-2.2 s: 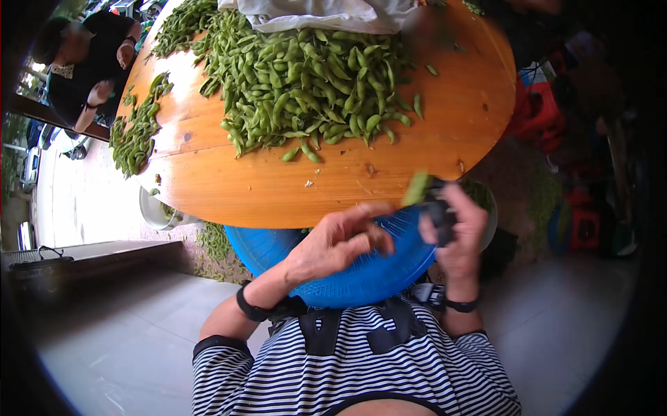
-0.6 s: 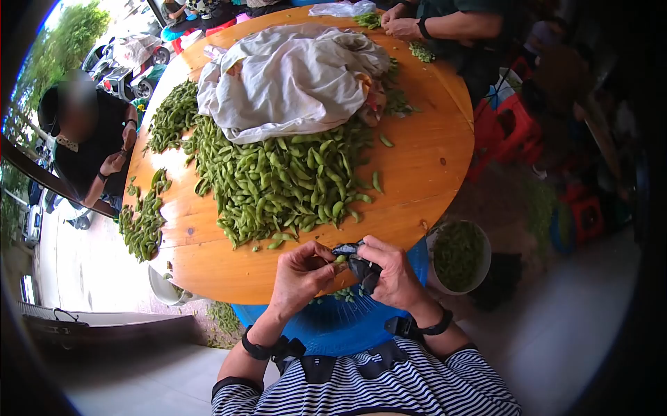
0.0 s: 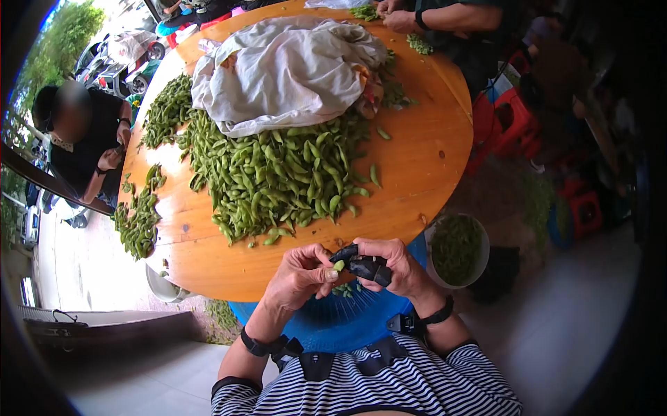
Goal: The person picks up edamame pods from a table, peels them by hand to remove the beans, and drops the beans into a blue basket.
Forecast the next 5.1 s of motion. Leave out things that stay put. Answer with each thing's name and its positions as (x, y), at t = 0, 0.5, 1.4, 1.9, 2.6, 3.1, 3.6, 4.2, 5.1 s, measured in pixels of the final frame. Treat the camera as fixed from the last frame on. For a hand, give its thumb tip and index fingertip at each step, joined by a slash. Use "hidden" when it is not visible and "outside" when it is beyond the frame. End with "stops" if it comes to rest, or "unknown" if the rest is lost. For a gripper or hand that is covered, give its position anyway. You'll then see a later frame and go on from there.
green edamame pod: (338, 266) (325, 258) (330, 274) (461, 243) hidden hidden hidden hidden hidden
green edamame pod: (271, 239) (271, 239) (271, 239) (271, 239) (325, 269) (333, 275) (333, 276) (356, 263) hidden
left hand: (336, 271)/(328, 267) (327, 261)/(329, 264) (328, 272)/(340, 262) (293, 288)/(301, 285) (316, 281)/(313, 275) (322, 280)/(319, 270) (326, 279)/(328, 266) (328, 302)/(339, 284) (285, 239)/(286, 229)
right hand: (360, 273)/(353, 271) (355, 279)/(349, 261) (346, 285)/(346, 269) (489, 267)/(486, 245) (335, 291)/(331, 289) (356, 282)/(338, 288) (341, 295)/(342, 283) (366, 289)/(366, 274) (438, 256)/(433, 239)

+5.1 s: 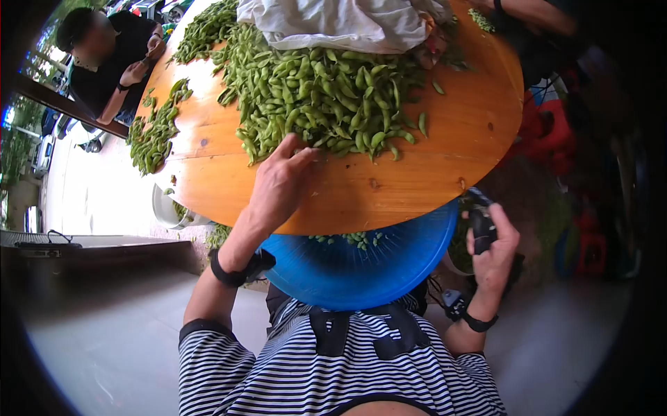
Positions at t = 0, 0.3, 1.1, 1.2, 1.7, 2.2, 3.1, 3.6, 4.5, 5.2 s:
green edamame pod: (311, 152) (365, 214) (367, 227) (368, 226) (367, 215) (365, 218) hidden hidden hidden hidden
green edamame pod: hidden hidden hidden hidden hidden hidden hidden (381, 202) (378, 215) (367, 207)
left hand: (316, 167)/(319, 156) (357, 214)/(360, 218) (357, 230)/(360, 230) (370, 236)/(367, 231) (371, 219)/(376, 228) (366, 220)/(375, 220) (365, 163)/(371, 145) (375, 211)/(373, 206) (387, 221)/(381, 220) (361, 210)/(371, 213)
right hand: (476, 225)/(475, 206) (392, 236)/(390, 223) (400, 231)/(376, 231) (385, 238)/(376, 229) (377, 244)/(383, 217) (381, 243)/(385, 220) (469, 223)/(467, 207) (394, 217)/(397, 210) (389, 232)/(397, 215) (383, 240)/(386, 209)

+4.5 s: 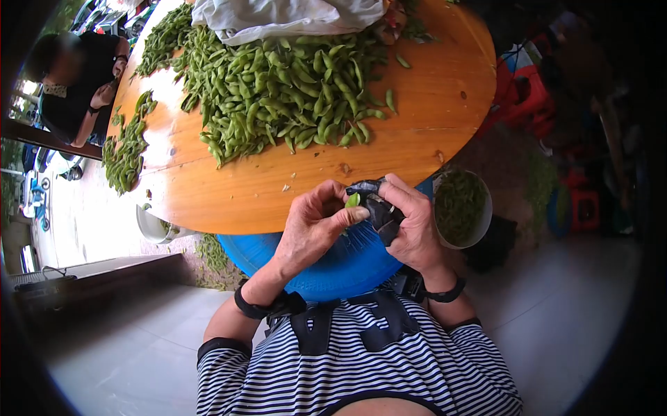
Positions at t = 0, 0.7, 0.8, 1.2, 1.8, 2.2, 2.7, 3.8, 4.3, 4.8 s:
green edamame pod: (352, 201) (341, 194) (341, 192) (351, 195) (385, 193) hidden hidden hidden hidden hidden
green edamame pod: hidden hidden hidden hidden hidden hidden (384, 174) (361, 195) stops
left hand: (362, 206)/(357, 206) (335, 198)/(347, 200) (336, 199)/(345, 199) (342, 200)/(358, 189) (343, 215)/(360, 192) (351, 142)/(375, 128) (377, 173)/(380, 178) (357, 196)/(359, 201) (360, 201)/(360, 204) (355, 202)/(366, 195)
right hand: (365, 217)/(373, 198) (363, 226)/(360, 194) (361, 228)/(359, 198) (366, 219)/(366, 187) (398, 218)/(412, 202) (502, 213)/(505, 186) (400, 201)/(398, 189) (371, 221)/(379, 202) (369, 222)/(371, 196) (375, 222)/(381, 200)

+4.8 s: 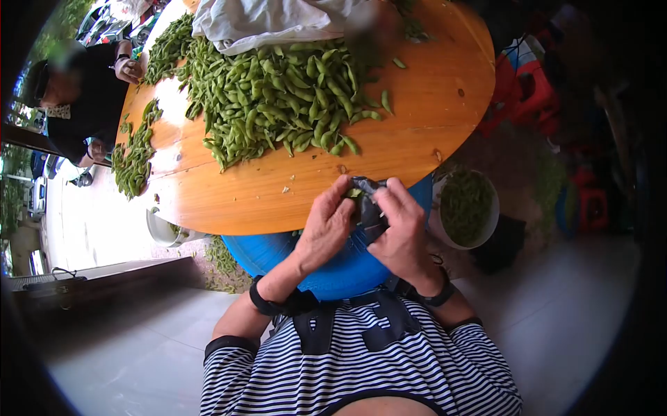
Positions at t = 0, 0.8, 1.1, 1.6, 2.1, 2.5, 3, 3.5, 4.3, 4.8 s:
green edamame pod: (351, 145) (370, 144) (373, 184) (365, 206) (359, 191) (356, 190) (354, 192) hidden hidden hidden
left hand: (351, 202)/(362, 195) (356, 153)/(371, 146) (365, 191)/(366, 193) (358, 203)/(360, 204) (364, 195)/(369, 201) (356, 195)/(364, 205) (355, 199)/(367, 202) (330, 148)/(338, 136) (355, 205)/(345, 198) (354, 197)/(356, 179)
right hand: (370, 221)/(375, 199) (445, 204)/(444, 188) (387, 198)/(392, 193) (394, 217)/(384, 213) (369, 218)/(379, 200) (366, 216)/(376, 198) (375, 208)/(378, 200) (496, 204)/(494, 185) (381, 206)/(380, 216) (370, 217)/(374, 202)

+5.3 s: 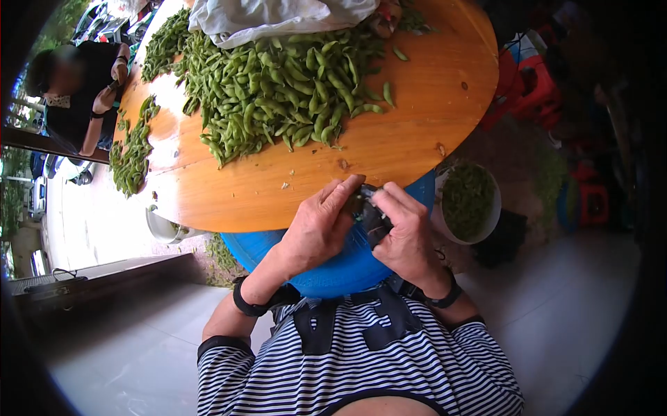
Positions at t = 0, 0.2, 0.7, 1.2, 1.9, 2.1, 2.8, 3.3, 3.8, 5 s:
green edamame pod: (410, 195) (427, 196) hidden hidden hidden hidden hidden hidden hidden hidden
green edamame pod: hidden hidden hidden (352, 187) (347, 220) (345, 220) (339, 222) (399, 197) hidden hidden
left hand: (342, 208)/(358, 171) (340, 222)/(369, 187) (326, 139)/(326, 133) (345, 184)/(348, 190) (341, 218)/(334, 228) (329, 235)/(327, 235) (329, 223)/(328, 237) (331, 179)/(340, 165) (331, 155)/(331, 137) (355, 190)/(362, 189)
right hand: (377, 223)/(377, 206) (446, 223)/(441, 200) (445, 202)/(440, 180) (372, 201)/(359, 200) (381, 225)/(366, 235) (368, 242)/(372, 219) (364, 237)/(352, 216) (416, 201)/(420, 194) (493, 198)/(493, 175) (392, 199)/(378, 193)

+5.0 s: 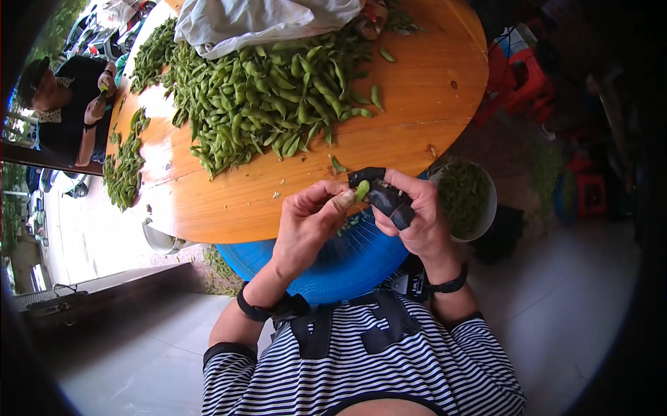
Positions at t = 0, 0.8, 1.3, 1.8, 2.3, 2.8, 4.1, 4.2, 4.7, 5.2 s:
green edamame pod: (361, 190) (348, 187) (341, 188) (329, 191) (496, 182) hidden hidden hidden hidden hidden
left hand: (346, 197)/(352, 196) (331, 179)/(345, 192) (327, 180)/(339, 189) (310, 190)/(322, 180) (336, 255)/(342, 253) (319, 142)/(317, 128) (357, 200)/(356, 203) (360, 206)/(356, 210) (347, 204)/(353, 217) (315, 131)/(330, 109)
right hand: (382, 206)/(368, 200) (364, 192)/(361, 195) (352, 203)/(359, 192) (342, 210)/(346, 190) (511, 206)/(510, 180) (456, 198)/(450, 178) (378, 213)/(380, 194) (372, 218)/(374, 199) (373, 212)/(367, 209) (515, 212)/(513, 188)

